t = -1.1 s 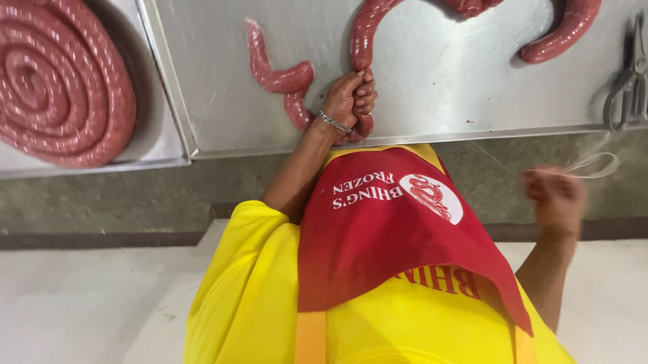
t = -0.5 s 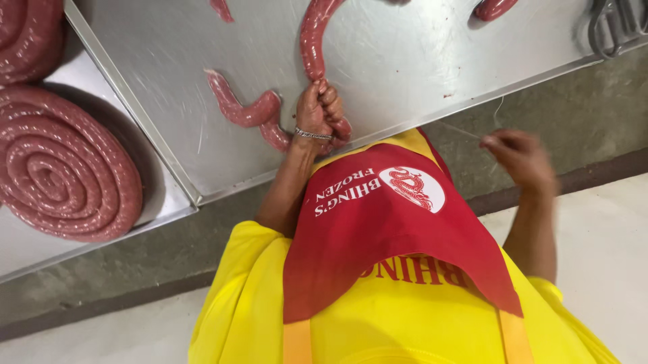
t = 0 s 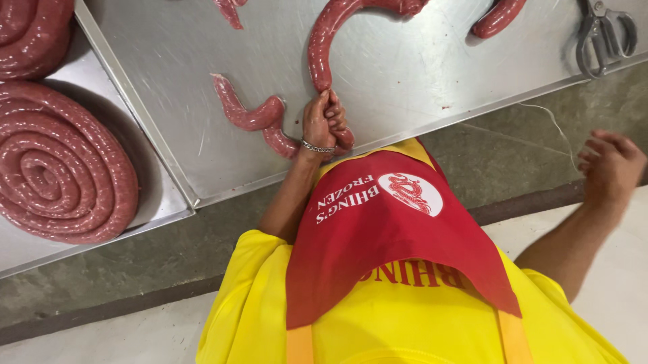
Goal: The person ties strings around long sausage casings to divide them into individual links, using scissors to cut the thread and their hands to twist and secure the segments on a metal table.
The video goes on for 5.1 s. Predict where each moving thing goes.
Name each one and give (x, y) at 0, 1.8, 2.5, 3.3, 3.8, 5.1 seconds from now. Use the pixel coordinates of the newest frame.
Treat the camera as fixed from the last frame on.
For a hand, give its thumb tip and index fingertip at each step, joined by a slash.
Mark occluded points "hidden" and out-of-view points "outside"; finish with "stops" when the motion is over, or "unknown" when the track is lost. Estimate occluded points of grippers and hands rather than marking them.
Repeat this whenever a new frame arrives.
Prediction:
short pink sausage length: (273, 133) (271, 133) (270, 132) (248, 145) (255, 138) (257, 132)
long curved pink sausage: (349, 6) outside (416, 11) (287, 55) (475, 28) (479, 17)
black-handled scissors: (602, 25) (602, 25) (602, 25) (602, 25) (560, 58) (347, 110)
thin white string: (547, 113) (484, 59) (474, 155) (531, 146) (378, 127) hidden
left hand: (324, 91)/(332, 102) (335, 87)/(339, 97) (317, 82)/(324, 90) (301, 84)/(312, 88) (303, 93)/(311, 90) (313, 109)/(324, 114)
right hand: (598, 140)/(598, 126) (342, 49)/(329, 41) (558, 151)/(553, 155) (600, 128)/(621, 115) (565, 82)/(574, 71) (391, 126)/(373, 107)

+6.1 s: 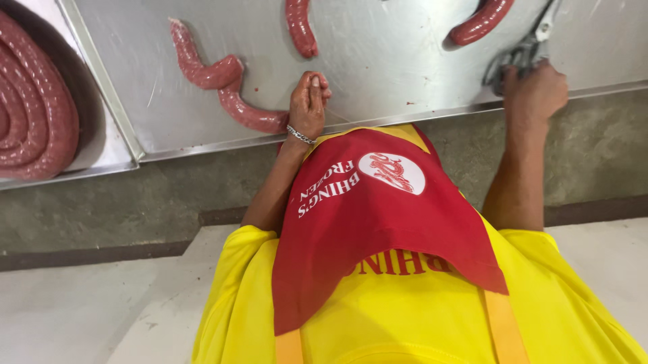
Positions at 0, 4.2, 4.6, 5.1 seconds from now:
short pink sausage length: (233, 103) (251, 83) (229, 109) (248, 109)
black-handled scissors: (529, 49) (468, 61) stops
thin white string: (339, 116) (357, 100) (342, 85) (398, 87)
left hand: (318, 79)/(326, 87) (330, 61)/(340, 66) (320, 66)/(326, 63) (374, 92)/(373, 93)
right hand: (515, 70)/(536, 69) (562, 34)/(580, 14) (353, 93)/(350, 95) (421, 74)/(420, 82)

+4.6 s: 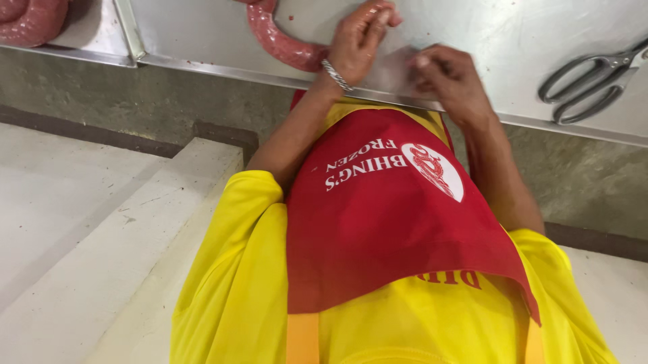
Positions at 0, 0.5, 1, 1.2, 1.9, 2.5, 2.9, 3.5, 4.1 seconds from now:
short pink sausage length: (271, 38) (295, 47) (295, 47) (295, 47) (302, 36) (306, 43) (305, 45) stops
thin white string: (405, 45) (471, 72) (468, 70) (462, 76) hidden hidden hidden (437, 99) (443, 97)
left hand: (387, 13)/(395, 11) (442, 69)/(439, 68) (463, 65)/(467, 65) (456, 69)/(466, 72) (393, 50)/(387, 4) (379, 65)/(386, 49) (380, 64)/(388, 49) (415, 55)/(418, 35) (419, 54)/(414, 60)
right hand: (415, 61)/(409, 61) (506, 66)/(499, 73) (464, 92)/(464, 58) (460, 85)/(462, 81) unknown

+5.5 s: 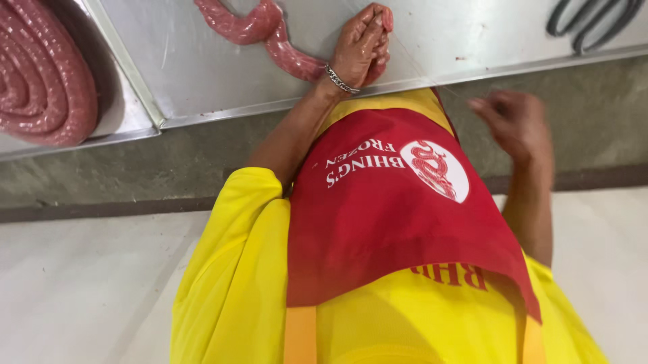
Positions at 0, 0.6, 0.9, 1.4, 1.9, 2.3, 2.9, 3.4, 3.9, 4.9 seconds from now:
short pink sausage length: (283, 56) (271, 63) (238, 73) (250, 57) (289, 59) (288, 54) (250, 59) (287, 59) (309, 59) hidden
black-handled scissors: (595, 16) (595, 16) (595, 16) (595, 16) (595, 16) (595, 16) (595, 16) (595, 16) (595, 16) (580, 15)
thin white string: (417, 66) (404, 26) (417, 48) (464, 78) (422, 36) (423, 29) (421, 39) (416, 39) (435, 69) (412, 28)
left hand: (382, 19)/(383, 32) (391, 35)/(394, 9) (395, 53)/(405, 49) (383, 29)/(391, 36) (418, 60)/(420, 7) (412, 54)/(421, 13) (396, 24)/(406, 27) (399, 43)/(409, 26) (378, 36)/(386, 36) unknown
right hand: (466, 103)/(473, 107) (408, 26)/(406, 29) (443, 36)/(437, 42) (534, 109)/(530, 107) (421, 61)/(423, 62) (426, 38)/(425, 46) (448, 83)/(460, 88) (409, 46)/(409, 45) (472, 75)/(473, 80) (570, 17)/(573, 16)

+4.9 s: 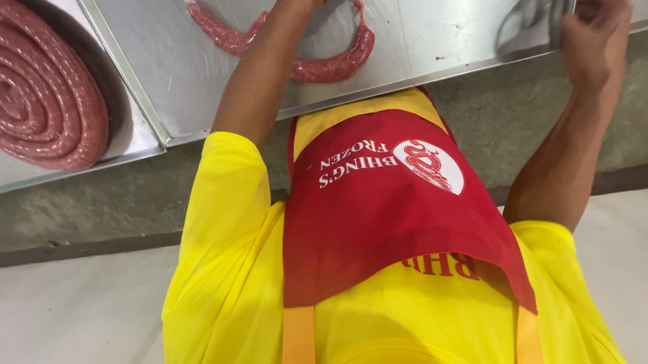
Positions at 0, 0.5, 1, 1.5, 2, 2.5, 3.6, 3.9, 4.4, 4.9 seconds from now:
short pink sausage length: hidden hidden (256, 67) (256, 67) (256, 67) (256, 67) (302, 28) (315, 17) (361, 11) (380, 49)
black-handled scissors: (559, 16) (390, 47) (531, 13) outside stops
thin white string: (403, 40) (401, 39) (400, 37) (402, 20) (383, 2) (382, 27) outside stops
right hand: (558, 20)/(561, 19) (393, 87)/(427, 49) (543, 40)/(544, 27) (410, 10)/(415, 21) (420, 3)/outside (393, 33)/(399, 32) outside (337, 41)/(318, 12) (420, 17)/outside (395, 46)/(403, 42)

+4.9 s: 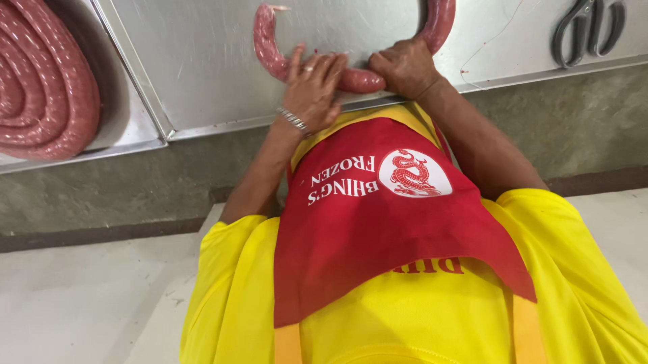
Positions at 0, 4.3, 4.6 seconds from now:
left hand: (330, 99)/(337, 59) (317, 26)/(323, 43) (308, 28)/(315, 43)
right hand: (372, 70)/(381, 67) (359, 75)/(370, 43) (330, 83)/(345, 72)

